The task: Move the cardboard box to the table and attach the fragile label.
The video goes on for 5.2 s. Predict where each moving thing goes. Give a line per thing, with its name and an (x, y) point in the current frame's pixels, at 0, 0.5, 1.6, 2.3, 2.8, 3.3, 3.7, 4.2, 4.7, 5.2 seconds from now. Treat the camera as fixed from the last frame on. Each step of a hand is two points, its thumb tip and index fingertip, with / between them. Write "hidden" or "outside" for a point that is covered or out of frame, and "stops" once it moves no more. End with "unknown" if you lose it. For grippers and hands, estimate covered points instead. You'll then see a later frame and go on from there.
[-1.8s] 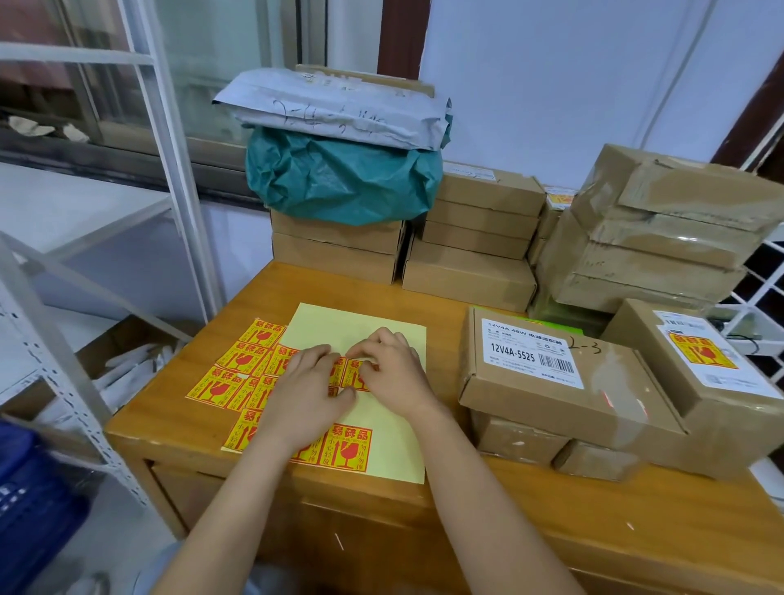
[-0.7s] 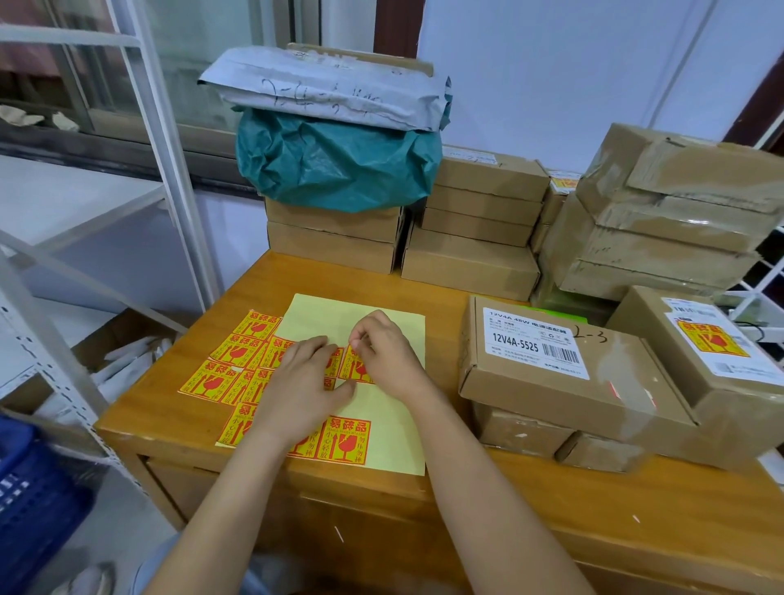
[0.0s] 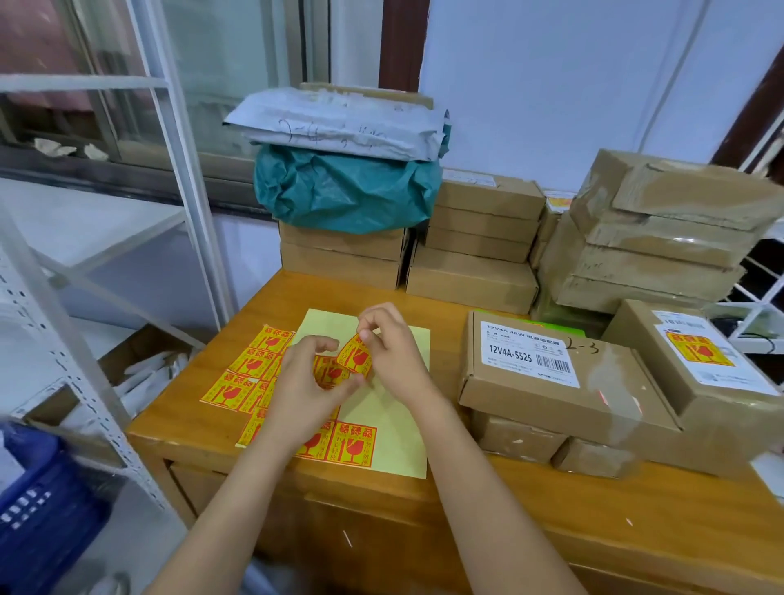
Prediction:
yellow and red fragile sticker: (355, 356) (398, 336) (579, 311) (623, 341) (603, 363) (595, 364) (598, 366) (571, 361) stops
left hand: (362, 375)/(341, 347) (377, 325)/(385, 332) (552, 302)/(562, 317) (609, 327)/(604, 341) (588, 352)/(585, 379) (575, 358)/(566, 373) (565, 336)/(559, 326) (563, 328)/(537, 332) (570, 342)/(540, 333) (565, 342)/(540, 332)
right hand: (364, 329)/(360, 334) (402, 306)/(392, 311) (604, 310)/(603, 316) (644, 332)/(645, 347) (636, 349)/(625, 364) (627, 352)/(619, 358) (644, 347)/(642, 340) (608, 341)/(608, 331) (586, 349)/(600, 341) (590, 359)/(599, 346)

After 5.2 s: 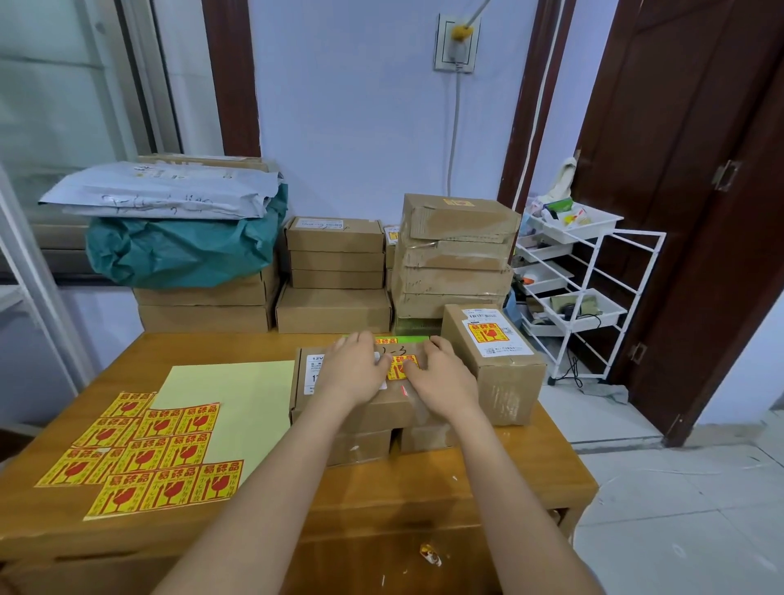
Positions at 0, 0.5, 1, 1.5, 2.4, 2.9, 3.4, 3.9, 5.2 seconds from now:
flat cardboard box marked 2-3: (380, 399) (380, 399) (380, 399) (380, 399) (371, 387) (375, 363) (363, 345) stops
yellow and red fragile sticker: (399, 367) (401, 367) (398, 368) (403, 367) (403, 366) (408, 343) (394, 329) (389, 324) (385, 324)
left hand: (390, 347)/(375, 343) (375, 340)/(371, 340) (396, 372)/(380, 342) (381, 369)/(382, 339) (324, 378)/(315, 356) (328, 354)/(326, 337) (321, 335)/(302, 323) (319, 321)/(303, 316) (344, 368)/(314, 337)
right hand: (408, 357)/(420, 345) (425, 353)/(424, 340) (407, 354)/(419, 346) (423, 351)/(423, 342) (424, 368)/(425, 348) (430, 346)/(426, 335) (414, 331)/(411, 323) (407, 319)/(403, 319) (398, 363)/(419, 323)

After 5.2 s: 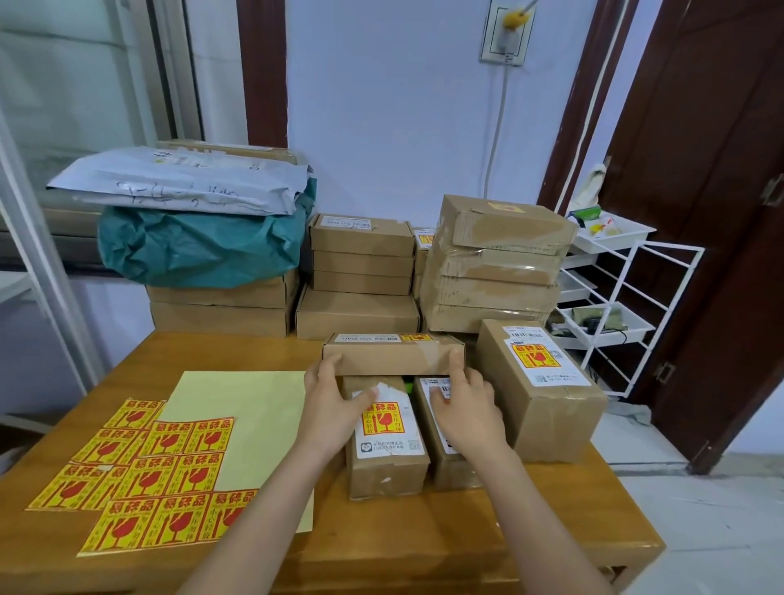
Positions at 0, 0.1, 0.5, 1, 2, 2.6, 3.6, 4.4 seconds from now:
flat cardboard box marked 4-4: (361, 234) (361, 234) (361, 234) (361, 234) (361, 234) (361, 234) (361, 226) (379, 152)
yellow and red fragile sticker: (416, 337) (417, 339) (418, 344) (419, 353) (415, 345) stops
left hand: (373, 387)/(340, 350) (376, 394)/(342, 350) (385, 421)/(344, 364) (386, 427)/(353, 368) (357, 376)/(336, 360) (345, 274)/(339, 272) (333, 223)/(302, 213) (335, 180)/(329, 198)
right hand: (434, 385)/(457, 341) (432, 389)/(459, 345) (436, 407)/(453, 371) (432, 415)/(447, 372) (425, 378)/(430, 366) (396, 284)/(395, 277) (388, 236)/(410, 227) (400, 148)/(431, 120)

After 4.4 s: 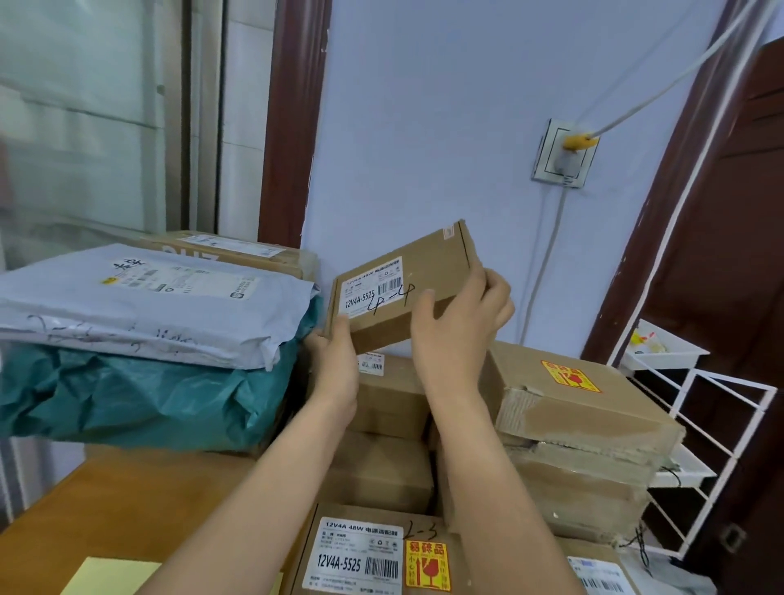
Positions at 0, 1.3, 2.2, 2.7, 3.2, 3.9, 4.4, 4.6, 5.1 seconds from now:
flat cardboard box marked 4-4: (404, 286) outside outside stops
left hand: (344, 310)/(335, 324) outside outside outside outside outside outside outside outside
right hand: (432, 289)/(476, 258) outside outside outside outside outside outside outside outside

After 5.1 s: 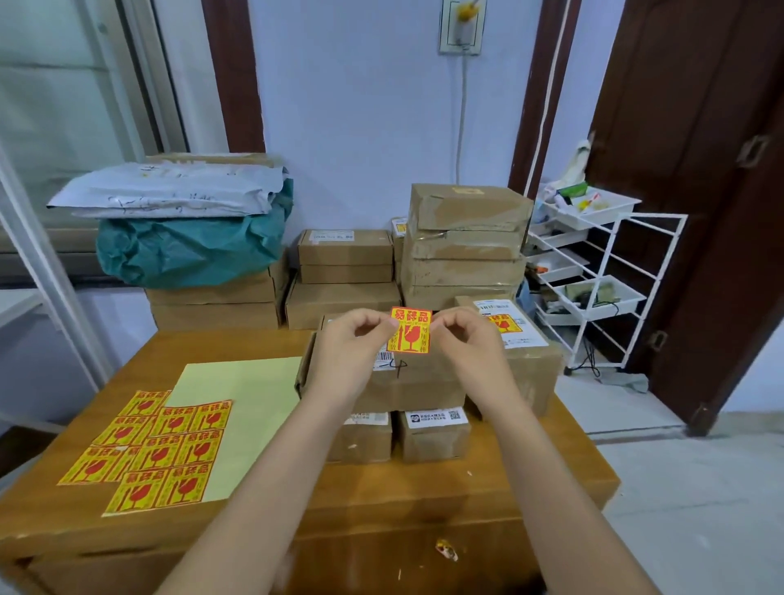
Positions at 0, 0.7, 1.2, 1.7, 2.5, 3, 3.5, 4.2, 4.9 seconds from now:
flat cardboard box marked 4-4: (402, 378) (402, 378) (402, 378) (402, 378) (402, 378) (391, 373) (379, 362) (376, 327) (372, 330)
yellow and red fragile sticker: (409, 331) (415, 352) (415, 354) (410, 357) (412, 358) (415, 357) (410, 349) (400, 318) (400, 319)
left hand: (393, 317)/(400, 323) (396, 341)/(398, 358) (398, 340)/(394, 348) (403, 333)/(381, 326) (404, 338)/(384, 324) (362, 326)/(364, 310) (329, 348)/(323, 343) (336, 324)/(326, 313) (319, 272)/(322, 274)
right hand: (433, 327)/(426, 334) (436, 345)/(440, 358) (435, 344)/(436, 347) (416, 334)/(433, 326) (428, 342)/(434, 335) (446, 353)/(441, 323) (429, 347)/(438, 330) (424, 314)/(415, 314) (368, 274)/(361, 272)

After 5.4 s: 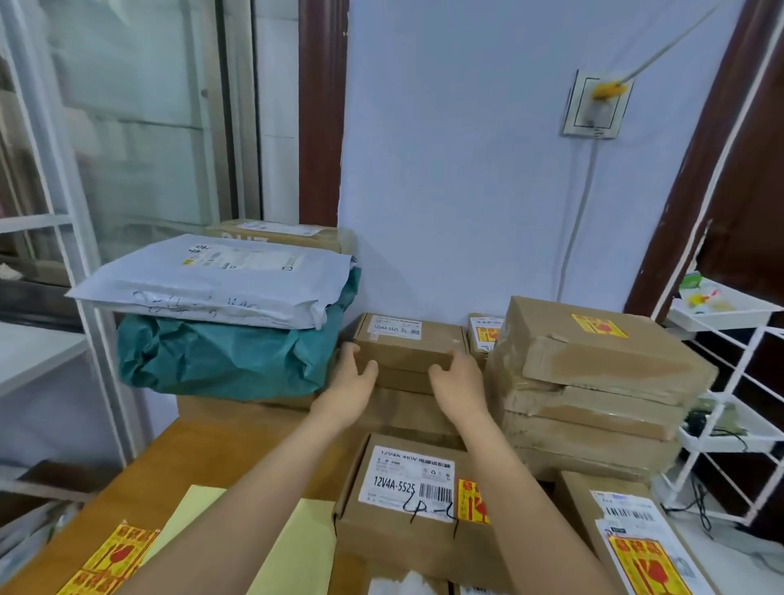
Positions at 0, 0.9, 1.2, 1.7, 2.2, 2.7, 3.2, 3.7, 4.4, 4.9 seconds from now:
flat cardboard box with small pink tag: (409, 342) (397, 341) (402, 325) (425, 323) (476, 437) outside outside outside outside outside
left hand: (371, 357)/(360, 345) (365, 343)/(356, 331) (368, 341)/(355, 327) (375, 370)/(373, 356) (366, 484)/(370, 484) (349, 579)/(354, 569) outside outside outside outside/(175, 553)
right hand: (437, 367)/(444, 353) (427, 364)/(443, 342) (428, 339)/(451, 311) (470, 329)/(497, 280) (596, 465)/(626, 457) outside outside outside outside (220, 574)/(229, 553)

